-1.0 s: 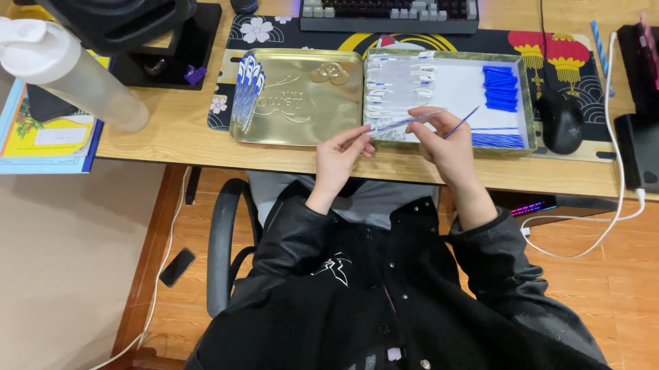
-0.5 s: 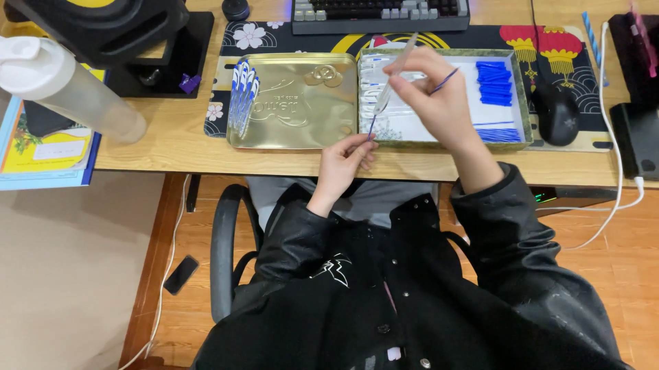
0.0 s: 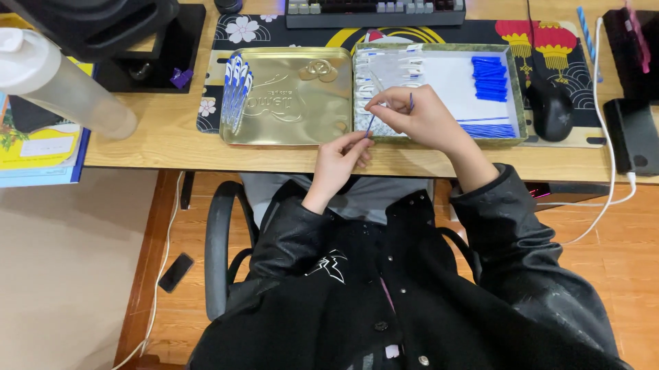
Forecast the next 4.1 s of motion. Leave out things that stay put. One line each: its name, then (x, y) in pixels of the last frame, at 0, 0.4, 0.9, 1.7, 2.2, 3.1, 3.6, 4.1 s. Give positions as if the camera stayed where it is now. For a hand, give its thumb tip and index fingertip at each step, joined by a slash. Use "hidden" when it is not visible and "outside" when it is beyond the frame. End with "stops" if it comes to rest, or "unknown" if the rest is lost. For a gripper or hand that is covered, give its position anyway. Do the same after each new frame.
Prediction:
thin blue pen refill: (411, 102) (418, 92) (396, 110) (400, 112) (447, 83) (454, 72) (405, 79) (388, 83)
right hand: (377, 108)/(371, 104) (408, 112)/(413, 111) (386, 133)/(395, 130) (372, 119)/(369, 114) (453, 89)/(462, 86) (448, 76)/(442, 61) (405, 82)/(407, 75) (389, 88)/(391, 77)

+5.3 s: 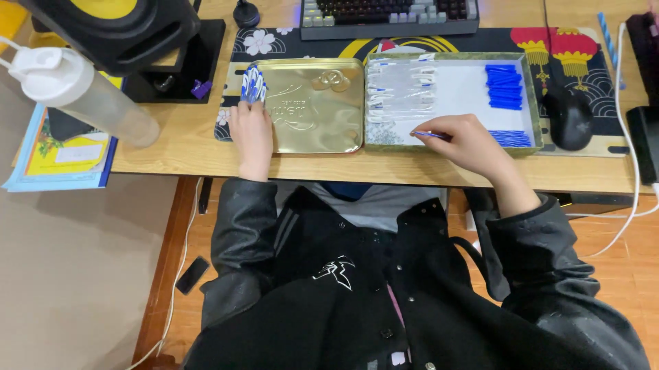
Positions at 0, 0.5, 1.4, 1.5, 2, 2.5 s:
thin blue pen refill: (432, 136) (431, 144) (410, 173) (408, 175) (403, 173) (415, 165)
blue and white retractable pen: (251, 95) (351, 138) (375, 159) (379, 165) (370, 158) (384, 162)
left hand: (262, 112)/(261, 108) (347, 150)/(347, 132) (374, 158)/(377, 145) (376, 158)/(379, 145) (368, 156)/(368, 143) (385, 171)/(384, 159)
right hand: (421, 137)/(413, 132) (422, 140)/(408, 154) (394, 165)/(386, 159) (390, 166)/(383, 161) (391, 165)/(382, 162) (403, 161)/(392, 162)

